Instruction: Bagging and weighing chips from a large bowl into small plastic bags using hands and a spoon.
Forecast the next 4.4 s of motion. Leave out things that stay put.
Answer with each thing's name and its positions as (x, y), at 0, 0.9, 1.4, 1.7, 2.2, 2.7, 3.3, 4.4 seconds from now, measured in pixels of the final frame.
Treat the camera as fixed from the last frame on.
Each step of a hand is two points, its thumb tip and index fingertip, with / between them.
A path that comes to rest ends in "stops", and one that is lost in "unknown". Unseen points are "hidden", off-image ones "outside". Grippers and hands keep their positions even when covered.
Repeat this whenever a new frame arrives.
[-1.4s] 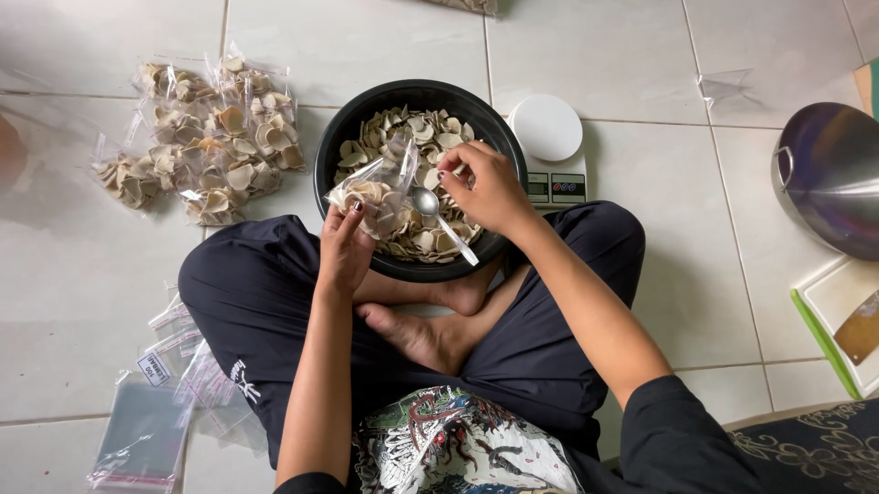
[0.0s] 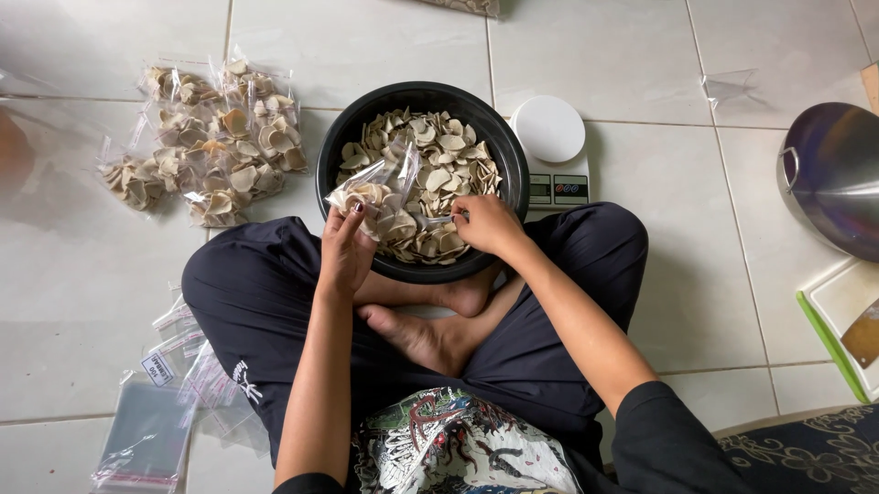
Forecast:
metal spoon: (437, 220) (484, 154) (461, 137) (462, 205) (449, 210) (437, 216) stops
small clear bag of chips: (375, 200) (378, 194) (374, 190) (370, 204) (379, 217) (521, 154) (568, 128) (559, 140)
left hand: (360, 207)/(355, 194) (364, 209)/(356, 192) (350, 202)/(343, 180) (338, 203)/(337, 175) (354, 210)/(359, 182) (359, 206)/(362, 183) (361, 207)/(364, 184) (352, 206)/(358, 185)
right hand: (456, 220)/(455, 222) (516, 156)/(524, 167) (491, 153)/(495, 152) (486, 212)/(482, 203) (418, 215)/(406, 194) (561, 135)/(557, 128) (585, 144)/(591, 124) (603, 206)/(608, 209)

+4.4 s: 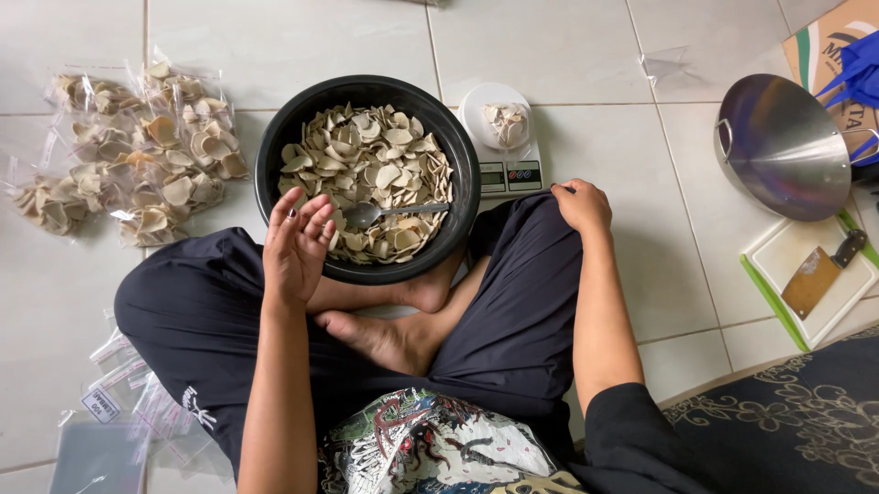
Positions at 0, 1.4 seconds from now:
small clear bag of chips: (505, 125) (542, 152)
right hand: (554, 189)/(560, 191) (551, 117)/(559, 138)

